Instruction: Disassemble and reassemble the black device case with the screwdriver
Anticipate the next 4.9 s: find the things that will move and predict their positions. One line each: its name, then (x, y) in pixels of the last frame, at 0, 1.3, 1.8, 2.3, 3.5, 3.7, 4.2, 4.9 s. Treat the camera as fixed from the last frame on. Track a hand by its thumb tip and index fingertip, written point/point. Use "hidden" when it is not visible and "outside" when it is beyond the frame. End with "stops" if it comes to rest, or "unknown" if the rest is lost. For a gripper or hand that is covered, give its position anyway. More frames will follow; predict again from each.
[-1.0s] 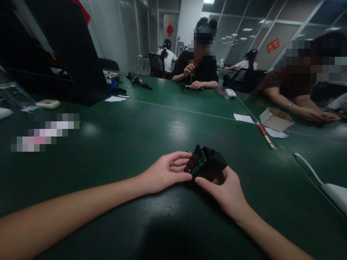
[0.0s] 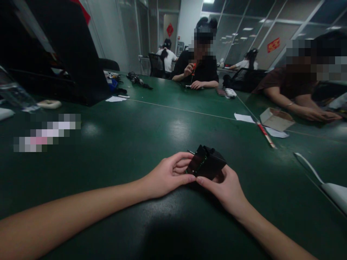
black device case with green circuit board: (210, 165) (210, 165) (211, 166) (208, 170) (206, 170) (205, 170) (203, 171) (198, 181)
black case cover: (195, 161) (198, 165) (200, 164) (206, 169) (206, 173) (207, 172) (206, 171) (199, 179)
left hand: (196, 181)/(197, 159) (195, 188)/(201, 154) (199, 188)/(203, 154) (207, 201)/(207, 155) (200, 198)/(205, 165) (199, 196)/(206, 166) (201, 180)/(206, 167) (203, 183)/(203, 178)
right hand: (196, 175)/(200, 158) (198, 177)/(200, 160) (201, 177)/(201, 161) (219, 167)/(197, 153) (210, 167)/(198, 160) (208, 169)/(200, 162) (202, 169)/(200, 164) (208, 168)/(197, 167)

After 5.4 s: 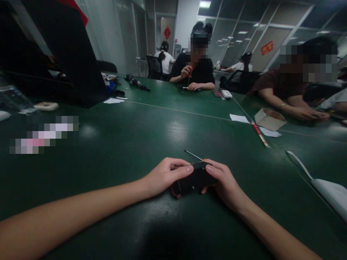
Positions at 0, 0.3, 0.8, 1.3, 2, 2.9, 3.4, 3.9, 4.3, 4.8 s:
black device case with green circuit board: (192, 180) (198, 169) (193, 163) (182, 154) (168, 140) (171, 143) stops
black case cover: (193, 178) (199, 167) (193, 161) (188, 156) (173, 141) (178, 144) stops
orange and black screwdriver: (209, 164) (209, 164) (209, 164) (209, 164) (207, 165) (206, 170) (206, 173) stops
left hand: (194, 167)/(197, 172) (185, 155)/(191, 153) (179, 146)/(189, 154) (191, 173)/(193, 160) (175, 156)/(175, 147) (179, 160)/(176, 149) stops
right hand: (203, 166)/(193, 168) (211, 160)/(202, 166) (204, 163)/(197, 177) (187, 171)/(175, 184) (207, 170)/(203, 165) (202, 171)/(196, 168) (202, 172)/(195, 170) (200, 178)/(193, 171) (198, 174)/(193, 169) (197, 173)/(194, 167)

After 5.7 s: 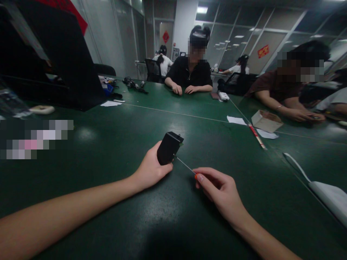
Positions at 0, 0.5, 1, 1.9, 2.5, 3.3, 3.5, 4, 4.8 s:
black device case with green circuit board: (169, 149) (169, 149) (170, 149) (170, 151) (170, 151) (170, 150) (170, 150) (170, 150) (175, 160)
black case cover: (177, 151) (177, 151) (177, 151) hidden hidden hidden hidden hidden (185, 164)
left hand: (171, 165)/(172, 154) (171, 165)/(172, 154) (171, 165)/(173, 155) (172, 166)/(173, 155) (172, 166)/(174, 155) (171, 165)/(173, 154) (171, 166)/(173, 155) (172, 165)/(173, 155) (184, 176)/(187, 162)
right hand: (196, 174)/(191, 172) (197, 174)/(192, 173) (195, 178)/(191, 173) (198, 176)/(193, 170) (196, 177)/(192, 172) (195, 178)/(194, 170) (198, 171)/(193, 180) (194, 175)/(193, 179) (180, 184)/(187, 172)

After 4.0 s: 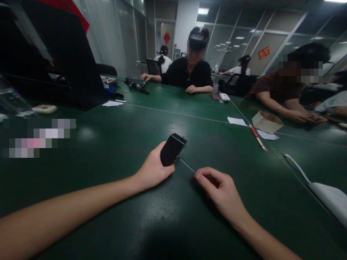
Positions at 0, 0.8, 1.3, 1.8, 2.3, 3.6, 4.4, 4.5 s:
black device case with green circuit board: (172, 150) (177, 160) (180, 171) (181, 184) (178, 184) (181, 186) stops
black case cover: hidden (187, 164) (184, 169) (181, 179) (180, 179) (181, 182) stops
orange and black screwdriver: (201, 180) (202, 175) (211, 176) (201, 180) (222, 180) hidden (211, 165) (209, 164)
left hand: (173, 165)/(175, 155) (186, 175)/(188, 162) (182, 180)/(180, 160) (186, 191)/(187, 174) (185, 191)/(184, 173) (186, 198)/(189, 174) stops
right hand: (196, 175)/(195, 179) (182, 184)/(188, 172) (195, 184)/(197, 169) (190, 191)/(190, 176) (213, 179)/(221, 182) (198, 179)/(191, 170) (208, 165)/(206, 160) (207, 168)/(205, 160)

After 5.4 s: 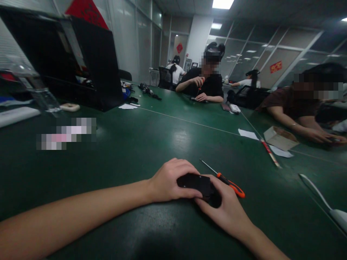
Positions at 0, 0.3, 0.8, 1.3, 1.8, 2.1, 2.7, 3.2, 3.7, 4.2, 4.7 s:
black device case with green circuit board: (198, 190) (197, 180) (214, 173) (216, 172) (210, 176) (208, 175) (205, 174) (200, 181) (197, 188) (195, 175) (198, 176)
black case cover: (194, 184) (188, 165) (183, 161) (190, 161) (196, 169) (197, 170) (195, 171) (195, 180) (198, 185) (196, 172) (199, 173)
left hand: (202, 199)/(200, 176) (195, 168)/(194, 161) (180, 150)/(196, 159) (189, 159)/(196, 154) (197, 171)/(204, 162) (201, 174)/(203, 162) (201, 176)/(202, 161) (200, 172)/(201, 160) (202, 176)/(197, 171) (198, 168)/(195, 165) (193, 165)/(191, 166)
right hand: (198, 196)/(198, 182) (205, 187)/(207, 169) (227, 168)/(206, 165) (218, 179)/(209, 168) (209, 184)/(208, 166) (205, 184)/(207, 166) (202, 183)/(200, 164) (197, 193)/(199, 166) (204, 194)/(195, 169) (205, 193)/(195, 168) (212, 180)/(205, 167)

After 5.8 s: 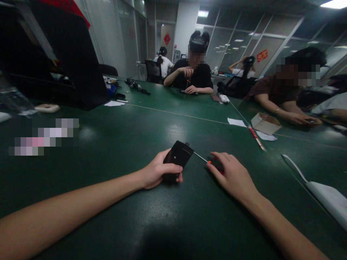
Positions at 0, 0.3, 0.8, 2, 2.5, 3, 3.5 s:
black device case with green circuit board: (177, 161) (170, 152) (169, 151) (168, 150) (168, 146) (169, 148) (169, 149)
black case cover: (179, 160) (173, 152) (172, 152) (173, 150) (175, 148) (177, 150) (177, 151)
orange and black screwdriver: (212, 165) (211, 167) (202, 176) (205, 175) (205, 174) (205, 175) (205, 178)
left hand: (185, 169)/(183, 159) (178, 154)/(173, 149) (177, 152)/(172, 147) (182, 156)/(176, 151) (180, 164)/(176, 153) (179, 168)/(176, 153) (179, 168)/(175, 153)
right hand: (209, 165)/(209, 157) (207, 168)/(205, 163) (201, 179)/(195, 169) (198, 173)/(194, 173) (200, 171)/(195, 173) (199, 172)/(194, 176) (201, 169)/(193, 174)

